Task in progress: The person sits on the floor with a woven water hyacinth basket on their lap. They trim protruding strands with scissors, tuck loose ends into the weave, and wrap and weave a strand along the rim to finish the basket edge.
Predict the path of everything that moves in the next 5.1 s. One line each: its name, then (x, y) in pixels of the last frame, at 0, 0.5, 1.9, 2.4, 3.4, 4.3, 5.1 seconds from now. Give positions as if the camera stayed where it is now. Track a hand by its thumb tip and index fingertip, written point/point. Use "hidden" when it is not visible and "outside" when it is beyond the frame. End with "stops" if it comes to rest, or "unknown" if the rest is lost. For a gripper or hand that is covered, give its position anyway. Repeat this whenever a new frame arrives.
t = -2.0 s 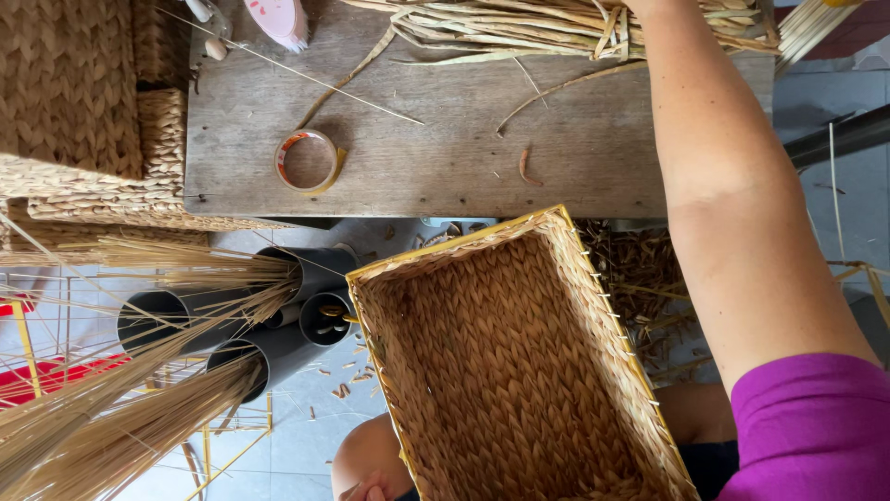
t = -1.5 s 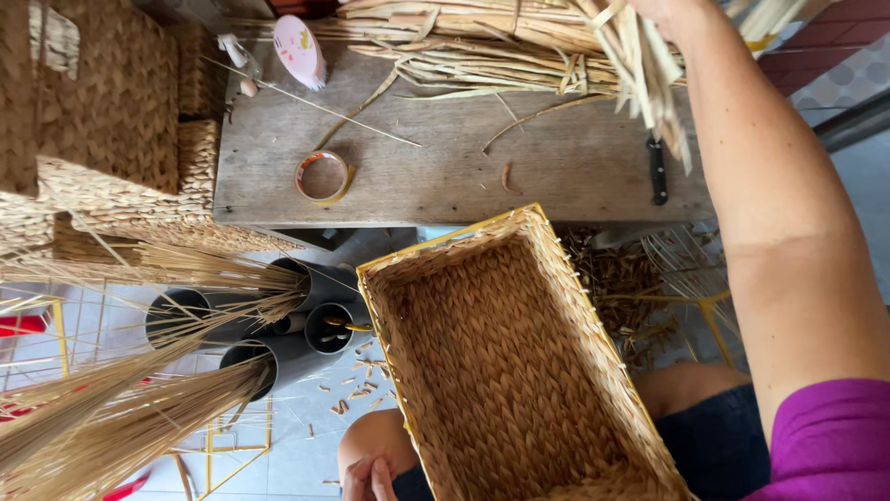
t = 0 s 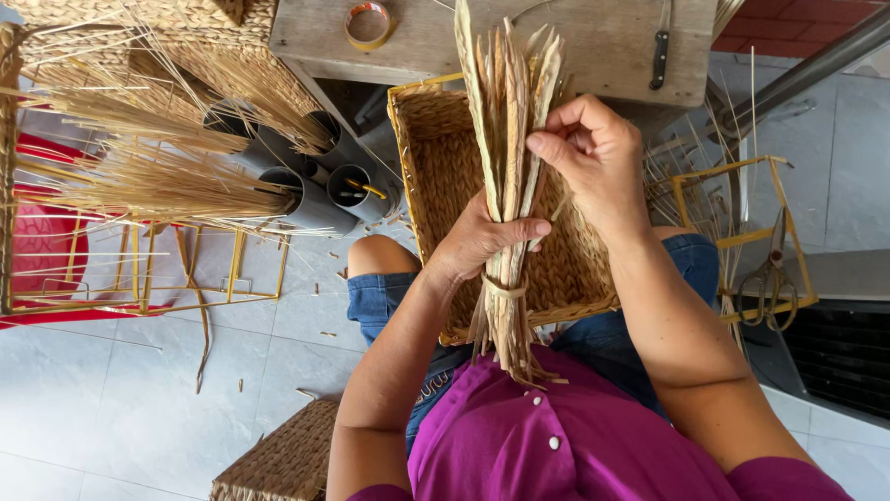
woven basket with yellow wire rim: (503, 209) (503, 209) (503, 209) (503, 209) (514, 199) (543, 185) (553, 197)
tied bundle of dried hyacinth strands: (508, 209) (479, 201) (494, 150) (494, 150) (469, 167) (466, 189) (475, 218)
single dried hyacinth strand: (540, 125) (794, 123) (717, 168) (691, 240) (799, 388) (647, 329) (594, 371)
left hand: (544, 227)/(535, 200) (511, 199)/(508, 182) (634, 277)/(635, 227) (522, 269)/(524, 266) (447, 303)/(419, 274) (457, 294)/(440, 264) (446, 326)/(437, 310)
right hand: (538, 132)/(546, 129) (888, 82)/(885, 88) (714, 185)/(706, 188) (736, 236)/(727, 243) (703, 329)/(696, 320) (674, 277)/(654, 264) unknown

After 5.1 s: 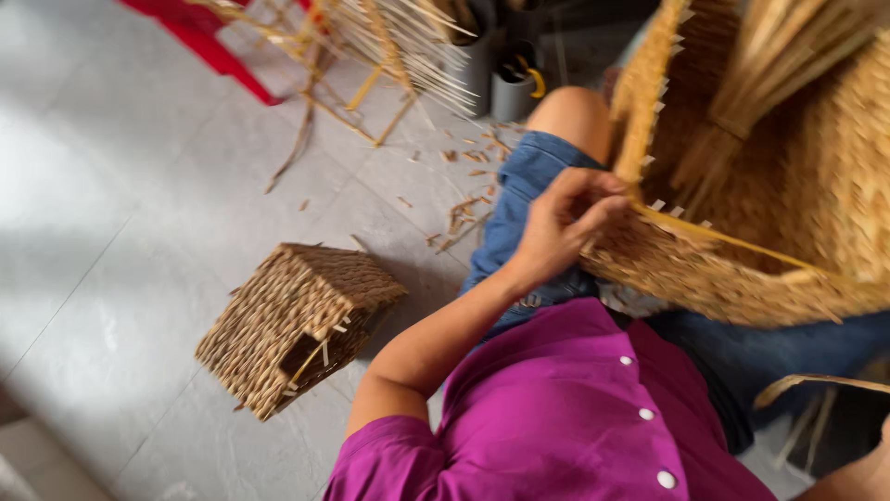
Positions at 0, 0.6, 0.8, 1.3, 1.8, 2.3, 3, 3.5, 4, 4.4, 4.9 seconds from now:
woven basket with yellow wire rim: (772, 153) (764, 197) (757, 197) (750, 199) (752, 199) (749, 199) (747, 200) (746, 200) (746, 203) (751, 200) (750, 196)
tied bundle of dried hyacinth strands: (758, 84) (702, 170) stops
single dried hyacinth strand: (752, 328) (691, 334) (685, 336) (668, 330) (666, 334) (661, 331) (654, 329) (651, 325) (649, 322) (641, 314) (643, 327)
left hand: (620, 200)/(617, 181) (630, 229)/(638, 214) (632, 234)/(641, 221) (627, 239)/(642, 209) (631, 236)/(642, 222) (623, 236)/(645, 211) (627, 237)/(639, 222) (624, 239)/(642, 214) (635, 243)/(641, 218) (641, 208)/(649, 210) (654, 205)/(643, 194)

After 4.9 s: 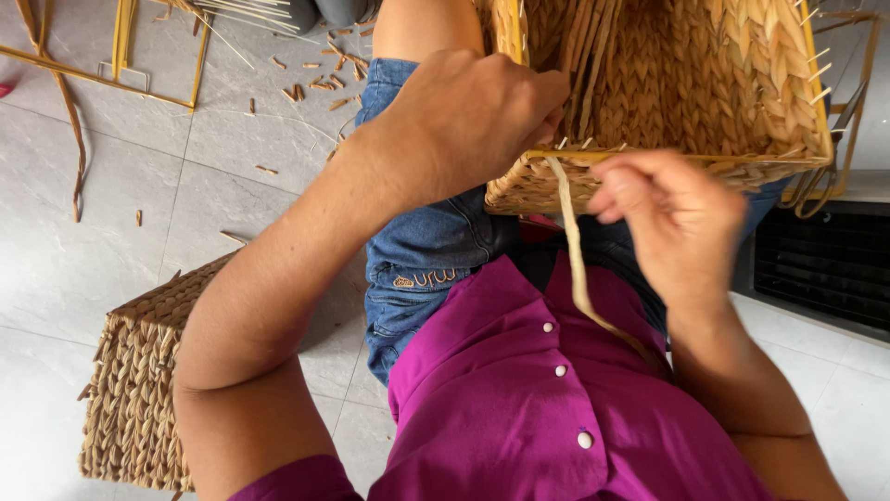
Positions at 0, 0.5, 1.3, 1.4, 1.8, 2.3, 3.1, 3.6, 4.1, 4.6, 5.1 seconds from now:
woven basket with yellow wire rim: (661, 77) (660, 76) (657, 85) (656, 83) (661, 82) (666, 82) (663, 81) (675, 86) (671, 105) (668, 110) (674, 104)
single dried hyacinth strand: (577, 271) (569, 282) (611, 263) (610, 262) (616, 284) (557, 232) (596, 39) (581, 12) (575, 65) (559, 82) (587, 54)
left hand: (548, 117)/(532, 105) (504, 128)/(500, 125) (510, 153)/(511, 135) (507, 151)/(506, 140) (496, 155)/(495, 147) (484, 166)/(489, 151) (529, 155)/(525, 142) (527, 156)/(522, 146) (529, 158)/(521, 151) (531, 160)/(522, 150) (536, 156)/(532, 146)
right hand: (605, 169)/(596, 164) (544, 141)/(551, 129) (531, 143)/(538, 140) (532, 136)/(536, 132) (572, 209)/(606, 188) (545, 243)/(559, 229) unknown

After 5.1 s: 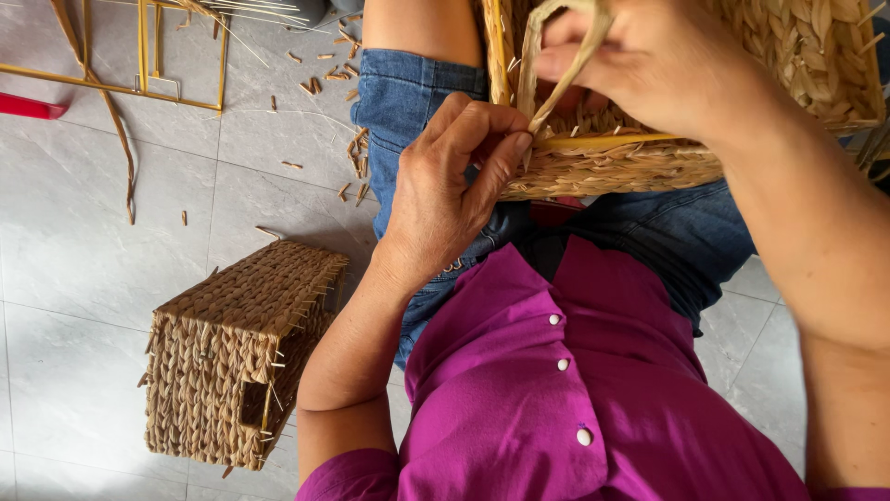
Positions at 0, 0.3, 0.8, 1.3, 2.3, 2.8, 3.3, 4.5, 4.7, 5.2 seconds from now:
single dried hyacinth strand: (577, 21) (572, 5) (586, 330) (647, 311) (556, 11) (589, 11) (563, 38) (550, 53) (548, 51) (560, 301)
left hand: (525, 140)/(521, 128) (523, 123)/(518, 118) (520, 129)/(512, 127) (512, 137)/(508, 118) (534, 132)/(535, 124) (530, 126)/(533, 126) (531, 129)/(527, 128) (535, 137)/(529, 128) (528, 125)/(523, 126) (532, 123)/(520, 126)
right hand: (542, 68)/(544, 64) (546, 168)/(557, 157) (621, 467)/(628, 466) (550, 240)/(549, 225) unknown

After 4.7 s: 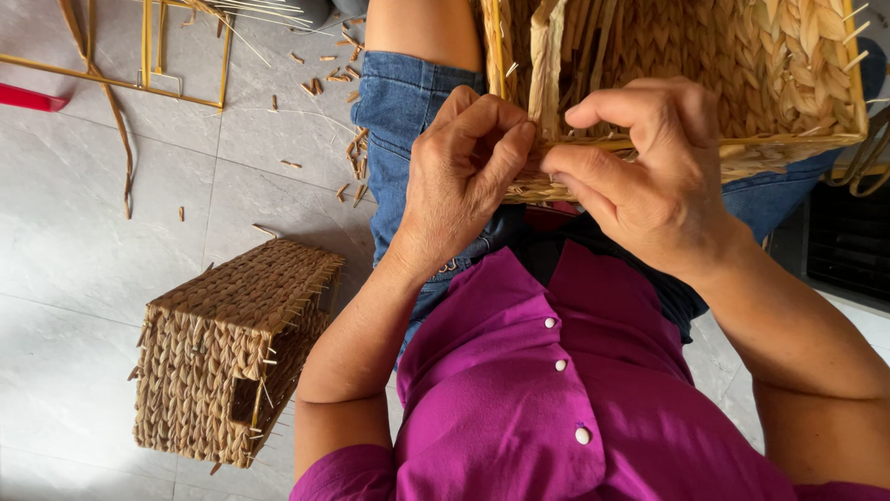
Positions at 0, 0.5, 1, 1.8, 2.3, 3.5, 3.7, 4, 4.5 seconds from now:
single dried hyacinth strand: (545, 56) (552, 301) (686, 307) (562, 23) (582, 27) (550, 47) (556, 215) (554, 291) (718, 271)
left hand: (525, 128)/(519, 129) (528, 125)/(517, 129) (522, 153)/(524, 126) (537, 148)/(533, 131) (534, 143)/(531, 135) (541, 131)/(528, 128) (535, 130)/(520, 128) (546, 129)/(525, 127) (536, 155)/(537, 123)
right hand: (563, 175)/(571, 166) (575, 241)/(559, 226) (613, 273)/(614, 256) unknown

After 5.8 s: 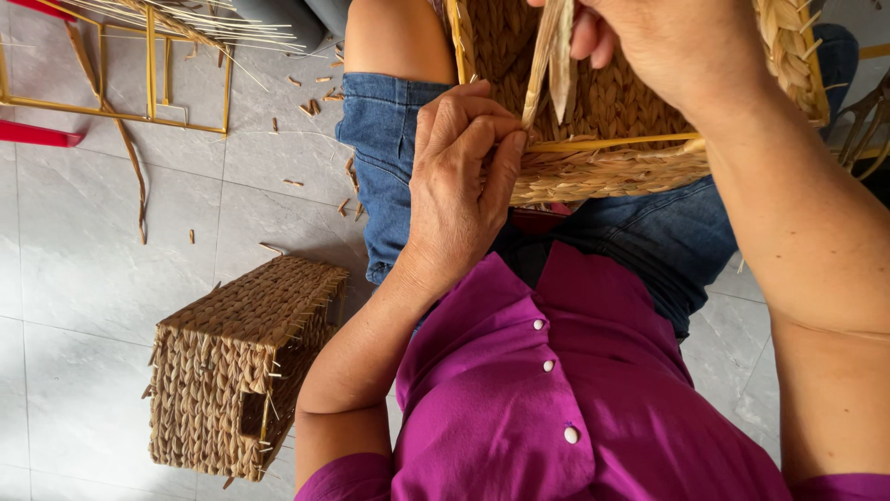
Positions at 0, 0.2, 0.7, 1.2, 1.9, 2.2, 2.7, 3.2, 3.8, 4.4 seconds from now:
single dried hyacinth strand: (553, 35) (544, 45) (535, 64) (528, 66) (702, 212) (579, 321) (541, 45) (565, 55) (541, 97) (544, 200)
left hand: (519, 136)/(515, 128) (519, 136)/(513, 128) (520, 134)/(511, 130) (517, 132)/(508, 125) (511, 155)/(511, 134) (503, 167)/(531, 133) (531, 165)/(519, 132) (535, 161)/(528, 140) (534, 164)/(520, 141) (526, 132)/(513, 130)
right hand: outside/(556, 1) outside/(537, 23) (541, 44)/(532, 56) (529, 189)/(544, 180) (610, 214)/(599, 196) (527, 274)/(520, 249) unknown

